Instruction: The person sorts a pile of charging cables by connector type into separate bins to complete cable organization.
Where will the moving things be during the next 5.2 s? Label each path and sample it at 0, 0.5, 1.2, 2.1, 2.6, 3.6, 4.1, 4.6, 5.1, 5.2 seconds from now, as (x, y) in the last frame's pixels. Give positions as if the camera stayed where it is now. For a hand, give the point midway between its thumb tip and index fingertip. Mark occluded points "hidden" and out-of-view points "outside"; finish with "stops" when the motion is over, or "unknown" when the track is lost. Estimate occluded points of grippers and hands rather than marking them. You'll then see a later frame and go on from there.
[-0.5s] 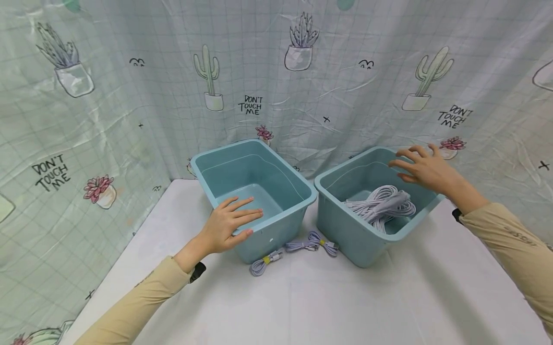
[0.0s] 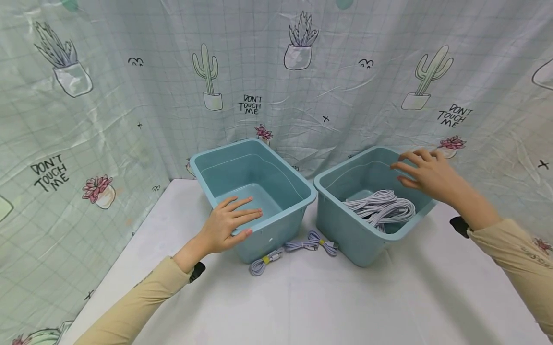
right hand: (394, 174) (385, 191) (349, 217) (309, 248) (302, 250) stops

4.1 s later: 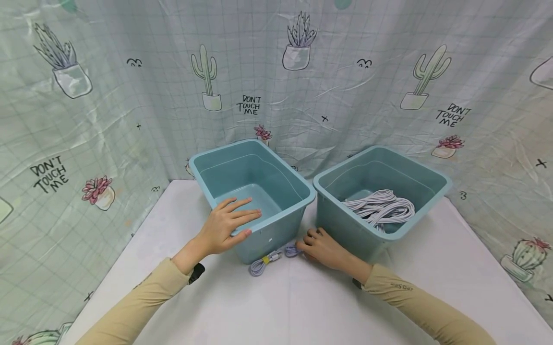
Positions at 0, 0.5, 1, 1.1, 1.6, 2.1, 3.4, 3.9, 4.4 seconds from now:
small lavender cable bundle: (296, 250) (297, 253) (297, 253) (297, 252) (302, 240) (307, 229) (296, 174) (274, 167) (262, 162)
right hand: (301, 249) (301, 252) (302, 249) (303, 248) (309, 241) (318, 229) (304, 175) (278, 165) (264, 159)

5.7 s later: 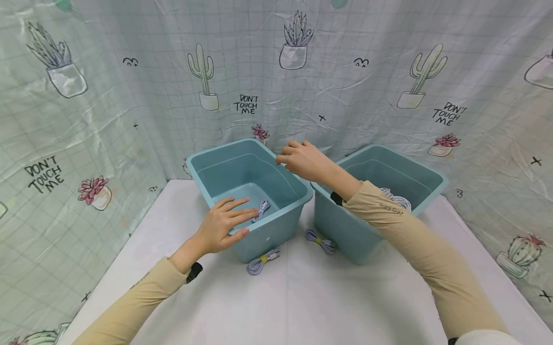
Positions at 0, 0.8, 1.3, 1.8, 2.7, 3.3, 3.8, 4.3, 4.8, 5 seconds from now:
small lavender cable bundle with yellow tie: (320, 241) (320, 241) (320, 241) (320, 241) (320, 241) (314, 237) (311, 242) (306, 245) stops
right hand: (280, 168) (329, 201) (327, 221) (311, 235) (308, 248) (307, 250) (303, 249) (298, 250) (301, 247) (301, 247)

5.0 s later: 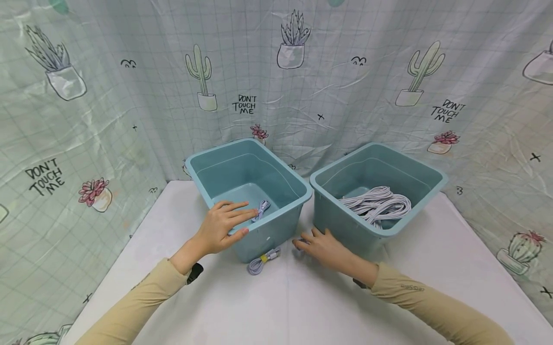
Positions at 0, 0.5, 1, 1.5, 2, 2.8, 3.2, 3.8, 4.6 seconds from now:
small lavender cable bundle with yellow tie: (301, 246) (306, 237) (312, 227) (325, 202) (319, 185) (289, 155) (266, 148) (248, 144) (246, 196)
right hand: (301, 246) (303, 244) (308, 233) (319, 209) (323, 183) (288, 153) (265, 147) (244, 144) (247, 145)

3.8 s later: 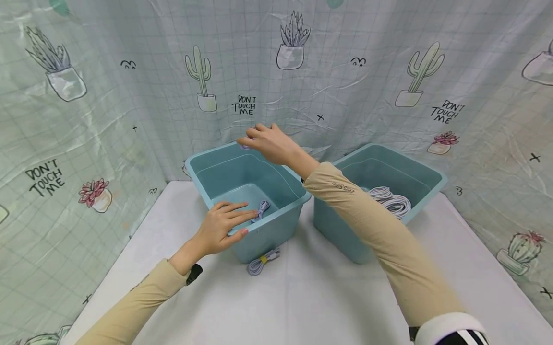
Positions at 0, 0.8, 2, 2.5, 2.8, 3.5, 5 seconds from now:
small lavender cable bundle with yellow tie: (248, 145) (245, 196) stops
right hand: (244, 144) (246, 145) (291, 169) (307, 185) (307, 203) (285, 249) (264, 262)

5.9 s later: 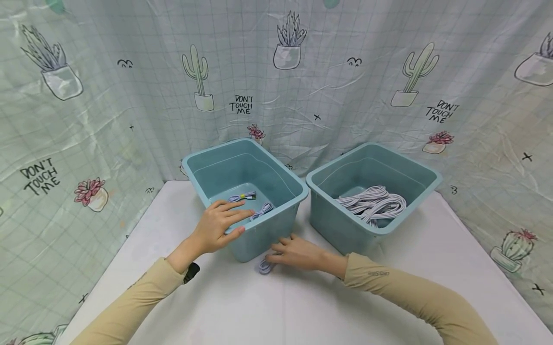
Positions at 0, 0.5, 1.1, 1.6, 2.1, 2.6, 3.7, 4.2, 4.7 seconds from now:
small lavender cable bundle with yellow tie: (267, 263) (276, 253) (288, 236) (298, 218) (308, 200) (307, 177) (262, 143) (250, 144) (241, 143)
right hand: (272, 260) (283, 250) (297, 233) (309, 216) (319, 199) (319, 176) (268, 138) (253, 140) (244, 139)

